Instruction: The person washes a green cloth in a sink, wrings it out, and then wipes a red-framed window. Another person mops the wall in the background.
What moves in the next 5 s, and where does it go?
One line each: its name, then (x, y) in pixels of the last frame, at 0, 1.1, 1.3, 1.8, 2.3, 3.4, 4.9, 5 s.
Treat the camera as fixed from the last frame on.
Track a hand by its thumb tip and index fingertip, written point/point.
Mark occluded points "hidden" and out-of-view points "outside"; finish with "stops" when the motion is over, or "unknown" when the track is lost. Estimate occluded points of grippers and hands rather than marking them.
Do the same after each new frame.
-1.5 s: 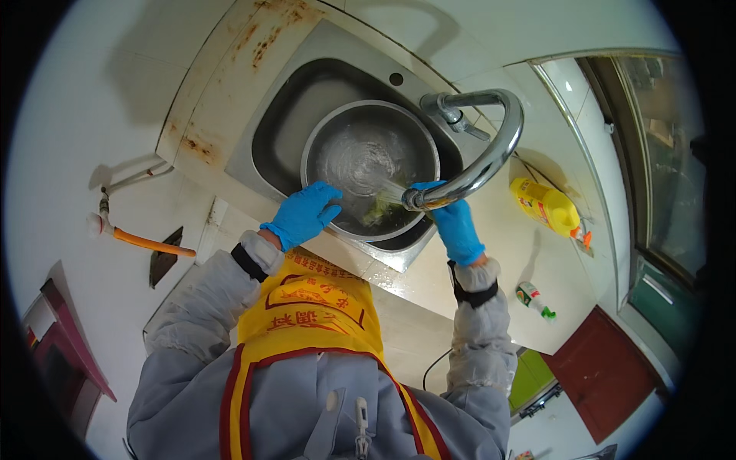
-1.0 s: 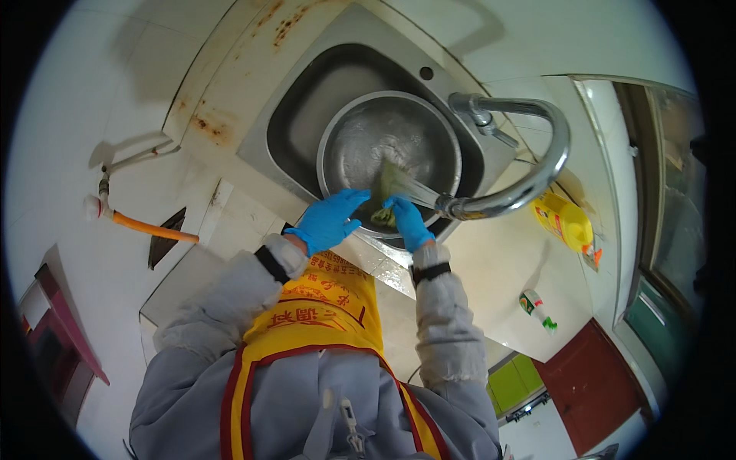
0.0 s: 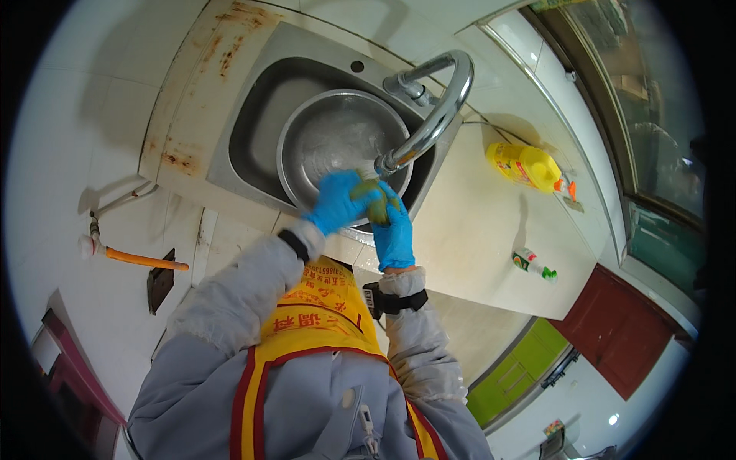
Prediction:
green cloth: (375, 199) (356, 183) (363, 187) (369, 197) (370, 199) (379, 209) (352, 142) (356, 146)
left hand: (376, 201)/(368, 191) (327, 169)/(349, 165) (348, 164)/(352, 153) (367, 208)/(365, 191) (363, 206)/(366, 191) (350, 207)/(353, 195) (319, 157)/(338, 145) (322, 169)/(338, 158)
right hand: (393, 197)/(383, 183) (373, 206)/(375, 183) (374, 198)/(378, 189) (370, 207)/(371, 188) (392, 210)/(396, 197) (410, 210)/(417, 218) (385, 234)/(388, 225) (383, 238)/(384, 231)

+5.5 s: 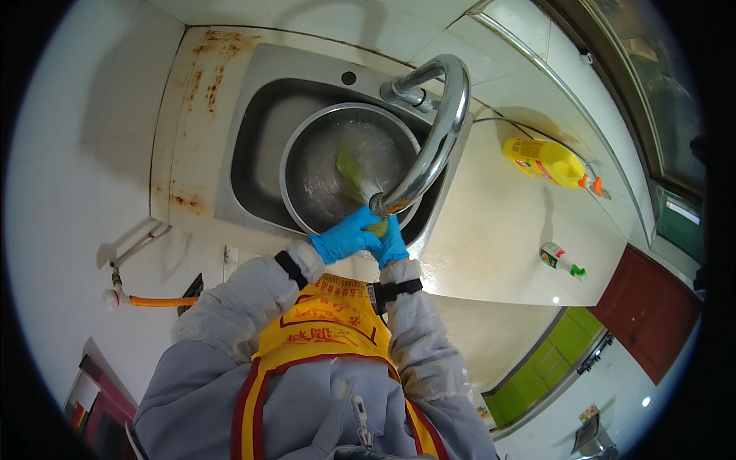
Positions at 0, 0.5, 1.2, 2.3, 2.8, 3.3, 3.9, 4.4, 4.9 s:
green cloth: (366, 199) (388, 229) (367, 241) (353, 209) (358, 149) (357, 175) (366, 214) (386, 233) (381, 231)
left hand: (374, 237)/(379, 224) (386, 221)/(378, 202) (369, 210)/(368, 211) (343, 187)/(345, 173) (313, 163)/(326, 146) (375, 219)/(377, 211) (353, 184)/(347, 182) (380, 243)/(388, 221) (375, 242)/(376, 227)
right hand: (385, 208)/(367, 201) (400, 207)/(374, 198) (380, 213)/(375, 210) (379, 223)/(380, 202) (397, 223)/(394, 208) (373, 209)/(358, 203) (378, 220)/(371, 207) (393, 206)/(373, 199) (397, 210)/(375, 202)

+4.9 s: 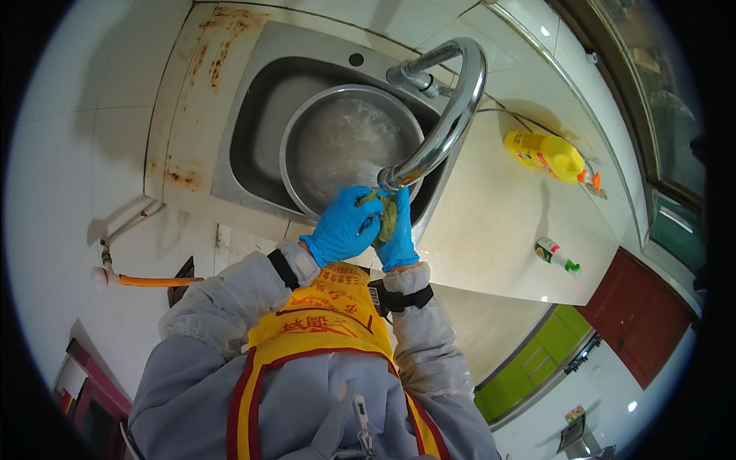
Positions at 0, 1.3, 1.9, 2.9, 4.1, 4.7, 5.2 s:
green cloth: (382, 213) (370, 149) (359, 153) (349, 187) (342, 204) (337, 179) (353, 152)
left hand: (375, 223)/(377, 208) (340, 168)/(343, 163) (326, 174)/(325, 171) (317, 186)/(319, 165) (282, 217)/(264, 208) (280, 206)/(272, 199) (346, 168)/(348, 141)
right hand: (399, 193)/(377, 184) (424, 188)/(427, 181) (449, 96)/(449, 96) (395, 208)/(398, 203) (410, 213)/(412, 195) (428, 214)/(431, 204) (401, 200)/(412, 183)

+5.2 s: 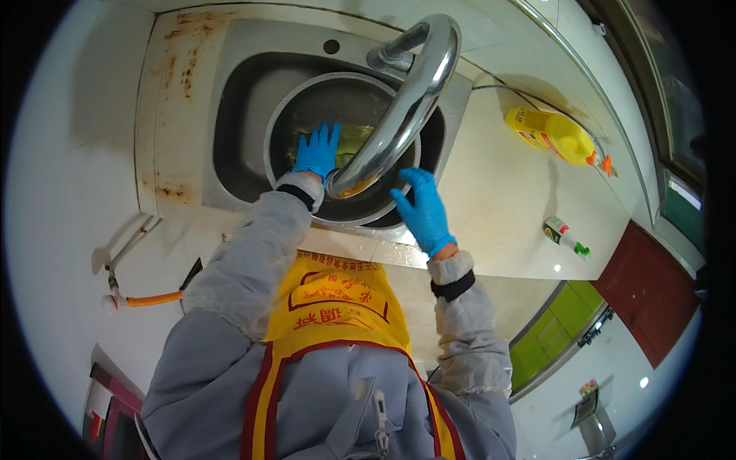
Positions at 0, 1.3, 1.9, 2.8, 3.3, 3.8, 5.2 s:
green cloth: (344, 141) (353, 148) (361, 166) (372, 173) (348, 153) (347, 163) (361, 174)
left hand: (338, 159)/(338, 131) (352, 163)/(351, 156) (365, 165)/(359, 158) (382, 185)/(388, 175) (331, 159)/(330, 152) (349, 149)/(356, 143) (320, 152)/(317, 139)
right hand: (395, 193)/(405, 174) (350, 168)/(344, 158) (374, 170)/(361, 165) (384, 158)/(362, 149) (371, 174)/(374, 166) (368, 158)/(360, 148) (373, 171)/(387, 167)

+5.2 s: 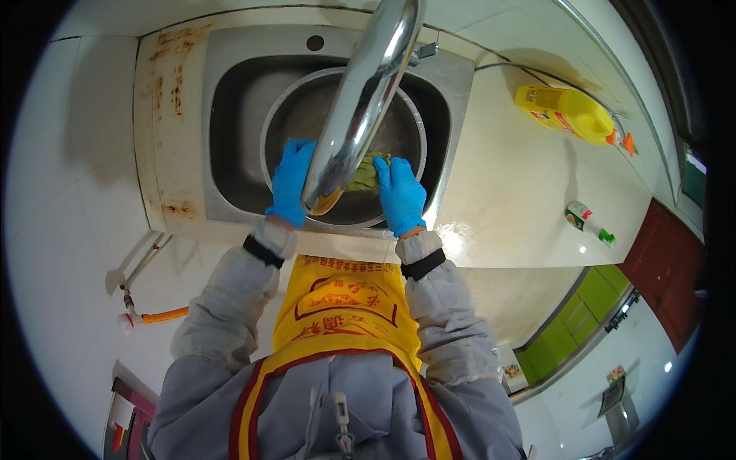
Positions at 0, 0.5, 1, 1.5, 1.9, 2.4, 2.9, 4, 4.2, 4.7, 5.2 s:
green cloth: (365, 172) (349, 164) (333, 155) (377, 180) (343, 194) (320, 114) (352, 127) (338, 195) (333, 206) (348, 210) (353, 187)
left hand: (318, 154)/(314, 141) (336, 159)/(335, 149) (377, 190)/(372, 188) (339, 199)/(325, 174) (321, 182)/(319, 168) (296, 185)/(300, 177) (293, 202)/(295, 196) (328, 202)/(339, 175) (339, 207)/(352, 182) (350, 197)/(363, 201) (348, 193)/(349, 175)
right hand: (376, 168)/(391, 163) (349, 172)/(357, 158) (367, 166)/(351, 154) (400, 168)/(380, 160) (395, 200)/(383, 177) (353, 157)/(344, 143) (373, 174)/(366, 169) (352, 202)/(352, 171) (346, 211)/(336, 191) (367, 190)/(362, 170) (343, 204)/(345, 193)

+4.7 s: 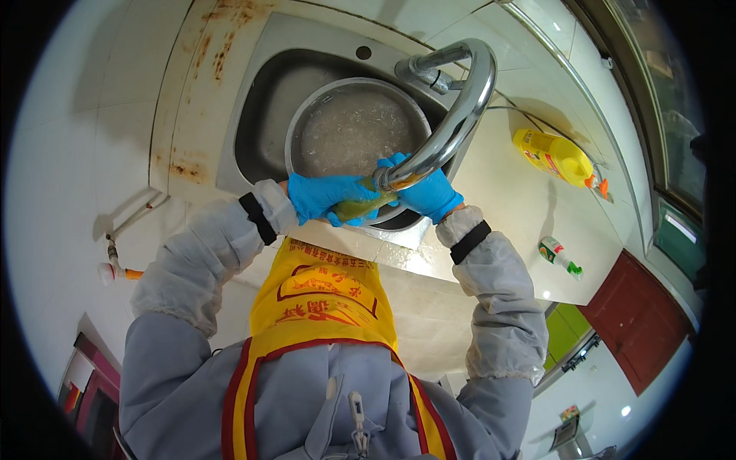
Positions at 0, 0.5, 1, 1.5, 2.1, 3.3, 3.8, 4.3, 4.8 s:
green cloth: (361, 202) (368, 184) (348, 197) (361, 224) (354, 203) (351, 207) (351, 188) (315, 226) (484, 266)
left hand: (372, 189)/(376, 198) (363, 188)/(366, 173) (369, 210)/(382, 195) (376, 245)/(385, 242) (346, 208)/(342, 190) (361, 225)/(351, 219) (340, 190)/(333, 181) (339, 235)/(346, 233) (401, 319)/(406, 277)
right hand: (380, 189)/(378, 171) (358, 196)/(358, 188) (363, 198)/(363, 176) (372, 210)/(366, 195) (345, 216)/(348, 208) (352, 194)/(355, 196) (356, 202)/(355, 196) (369, 261)/(361, 248) (459, 273)/(469, 262)

